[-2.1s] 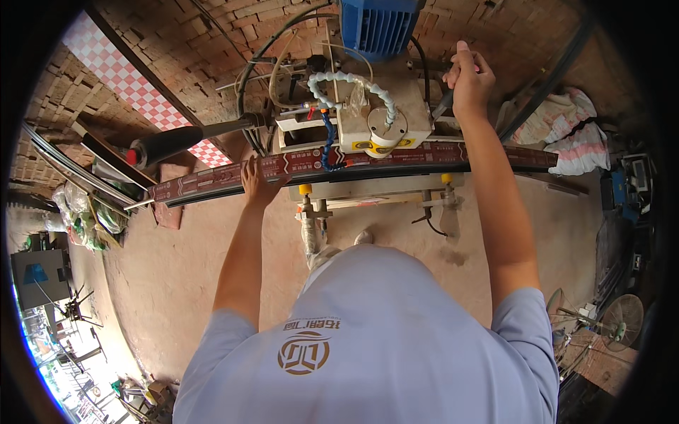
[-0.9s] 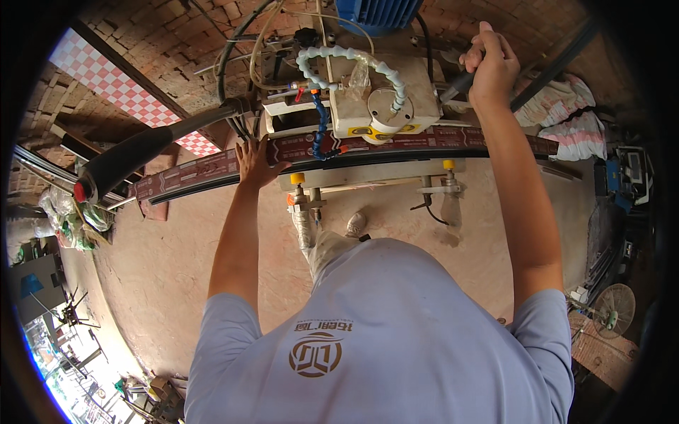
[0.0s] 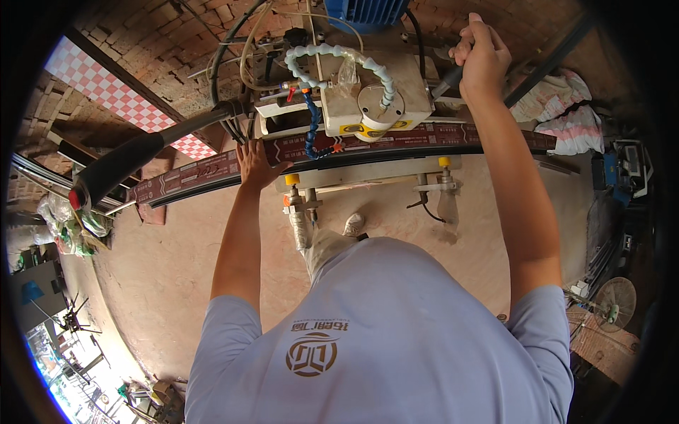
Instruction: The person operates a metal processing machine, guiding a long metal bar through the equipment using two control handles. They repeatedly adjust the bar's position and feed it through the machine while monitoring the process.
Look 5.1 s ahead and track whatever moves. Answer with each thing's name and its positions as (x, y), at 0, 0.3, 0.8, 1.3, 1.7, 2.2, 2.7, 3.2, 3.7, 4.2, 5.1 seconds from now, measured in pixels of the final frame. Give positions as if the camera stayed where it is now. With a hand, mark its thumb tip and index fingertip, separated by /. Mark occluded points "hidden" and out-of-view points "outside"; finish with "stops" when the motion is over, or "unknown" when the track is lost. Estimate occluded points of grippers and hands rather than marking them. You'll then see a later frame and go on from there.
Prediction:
right hand: (473, 19)/(465, 35) (472, 18)/(466, 38) (471, 18)/(466, 39) (480, 25)/(476, 43) (480, 29)/(477, 44) (478, 28)/(469, 22) (483, 31)/(473, 27) (478, 16)/(471, 37) stops

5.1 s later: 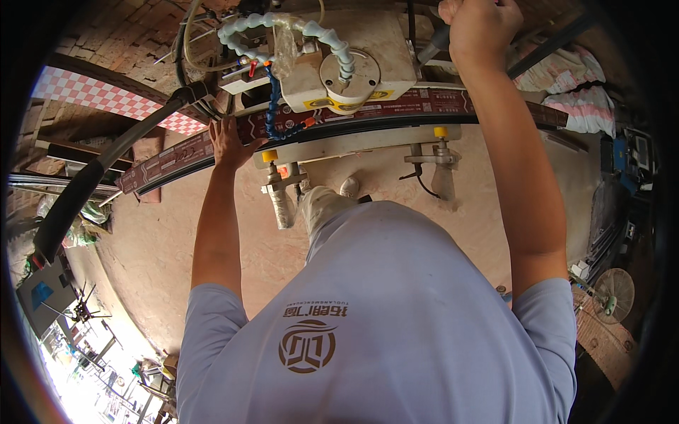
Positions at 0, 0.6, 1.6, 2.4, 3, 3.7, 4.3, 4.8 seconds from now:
short black handle with red button: (443, 38) (450, 37) (463, 44) (476, 32) stops
white router head with blue motor: (347, 60) (354, 56) (366, 62) (347, 40) stops
left hand: (265, 140)/(233, 116) (264, 141)/(231, 115) (264, 141)/(231, 115) (241, 160)/(217, 150) (253, 217)/(231, 213) (268, 223)/(256, 217) (266, 153)/(267, 147) (265, 156)/(268, 142)
right hand: outside outside outside (431, 133)/(443, 122) (379, 148)/(377, 129) (312, 95)/(316, 80) (323, 93)/(328, 77) (320, 94)/(325, 78)

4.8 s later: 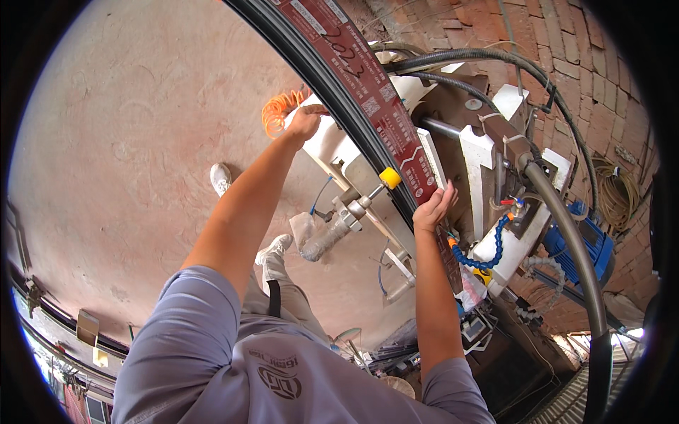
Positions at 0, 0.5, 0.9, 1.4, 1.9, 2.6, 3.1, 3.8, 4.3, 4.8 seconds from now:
long steel lever with black grip and red button: (589, 297) (589, 297) (589, 297) (612, 317) (628, 287) (604, 312) (602, 318) stops
short black handle with red button: (525, 308) (525, 308) (525, 308) (528, 308) (524, 295) (520, 294) stops
white router head with blue motor: (530, 260) (530, 260) (530, 260) (530, 260) (517, 269) (516, 271) (488, 223) (516, 273) (488, 220) (513, 274)
left hand: (315, 125)/(329, 114) (264, 150)/(275, 131) (448, 143)/(452, 85) unknown
right hand: (440, 189)/(448, 180) (438, 183)/(447, 172) (398, 261)/(399, 255) (538, 331)/(544, 311) (542, 305)/(537, 296) (547, 299)/(534, 297) stops

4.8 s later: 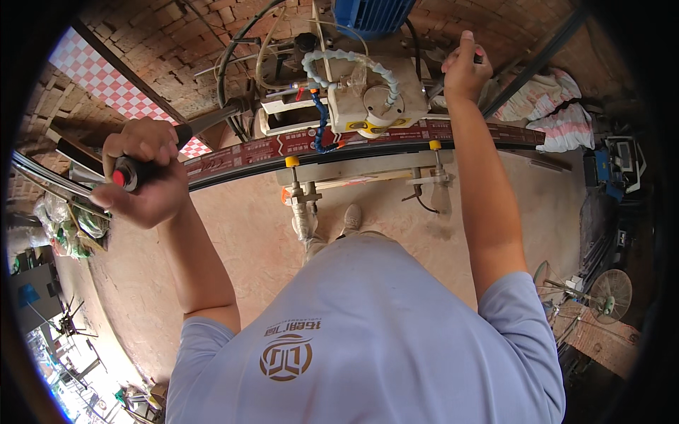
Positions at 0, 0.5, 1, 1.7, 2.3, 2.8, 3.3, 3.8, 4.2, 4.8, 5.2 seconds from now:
long steel lever with black grip and red button: (175, 138) (176, 136) (176, 132) (186, 119) (184, 132) (177, 126) (184, 138) (184, 133) (186, 131) (185, 136) (186, 137)
short black handle with red button: (451, 77) (459, 76) stops
left hand: (91, 216)/(145, 153) (92, 229)/(142, 155) (95, 227)/(143, 155) (124, 169)/(143, 176) (140, 183)/(150, 183) (138, 128)/(141, 148) (152, 164)/(153, 174) (145, 170)/(153, 177) (139, 176)/(150, 182) (144, 166)/(153, 180) (144, 163)/(153, 177)
right hand: (466, 34)/(460, 54) (473, 34)/(468, 55) (468, 37)/(465, 56) (473, 42)/(474, 56) (473, 42)/(476, 58) (466, 45)/(472, 60) (468, 44)/(476, 61) (469, 45)/(477, 61) (467, 46)/(475, 60) (465, 45)/(470, 57) (463, 44)/(469, 59)

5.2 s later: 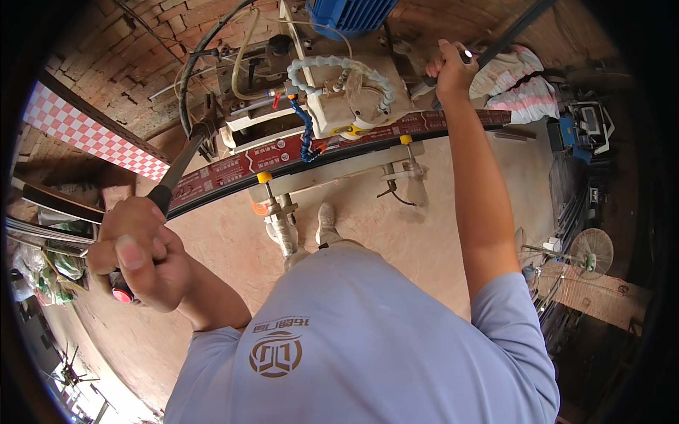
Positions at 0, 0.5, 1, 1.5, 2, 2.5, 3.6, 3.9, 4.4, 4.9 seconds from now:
long steel lever with black grip and red button: (161, 195) (165, 195) (180, 213) (188, 224) (189, 232) (189, 231) (192, 215) (191, 210) (190, 211) (187, 214)
white router head with blue motor: (358, 92) (362, 93) (364, 99) (369, 102) (382, 109) (387, 116) (361, 106) (354, 102) (354, 95) (354, 95)
left hand: (123, 245)/(137, 254) (131, 252)/(143, 260) (160, 272)/(169, 274) (177, 283)/(182, 285) (169, 274)/(176, 280) (162, 270)/(174, 279) (181, 293)/(183, 290) (183, 295)/(189, 297) (190, 300)/(191, 295) (184, 293)/(189, 295)
right hand: (441, 42)/(447, 58) (439, 42)/(447, 59) (437, 43)/(446, 62) (434, 42)/(438, 57) (427, 39)/(433, 56) (428, 40)/(432, 54) (434, 43)/(440, 57) (434, 43)/(441, 55) (436, 40)/(439, 52) (441, 40)/(440, 56)

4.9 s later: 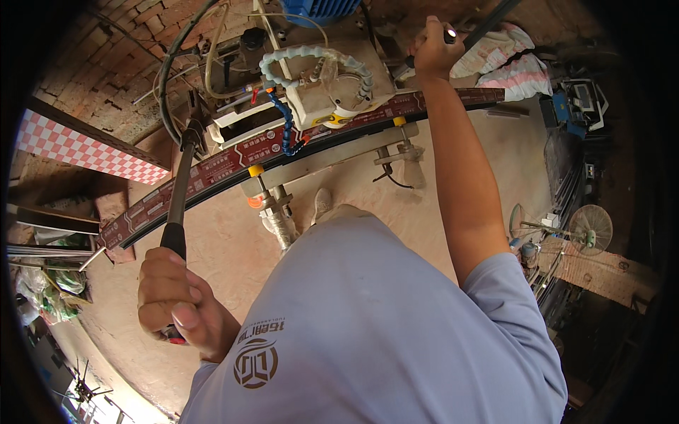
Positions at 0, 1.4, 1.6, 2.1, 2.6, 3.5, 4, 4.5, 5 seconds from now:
long steel lever with black grip and red button: (175, 226) (174, 223) (175, 222) (170, 220) (139, 228) (90, 116) (76, 100) (115, 98) (115, 98)
short black handle with red button: (419, 56) (420, 62) (417, 61) (428, 60) (429, 54) (440, 53) (450, 44) (441, 50) (441, 50)
white router head with blue motor: (342, 82) (340, 87) (340, 86) (347, 84) (348, 76) (354, 79) (361, 71) (346, 67) (346, 67)
left hand: (181, 309)/(187, 309) (176, 316)/(178, 310) (181, 318)/(182, 312) (188, 328)/(186, 312) (160, 301)/(165, 298) unknown
right hand: (430, 19)/(430, 35) (430, 25)/(430, 41) (430, 21)/(431, 35) (445, 27)/(442, 45) (471, 21)/(446, 37) (459, 8)/(441, 26) (437, 5)/(431, 21) outside (254, 19)/(246, 15)

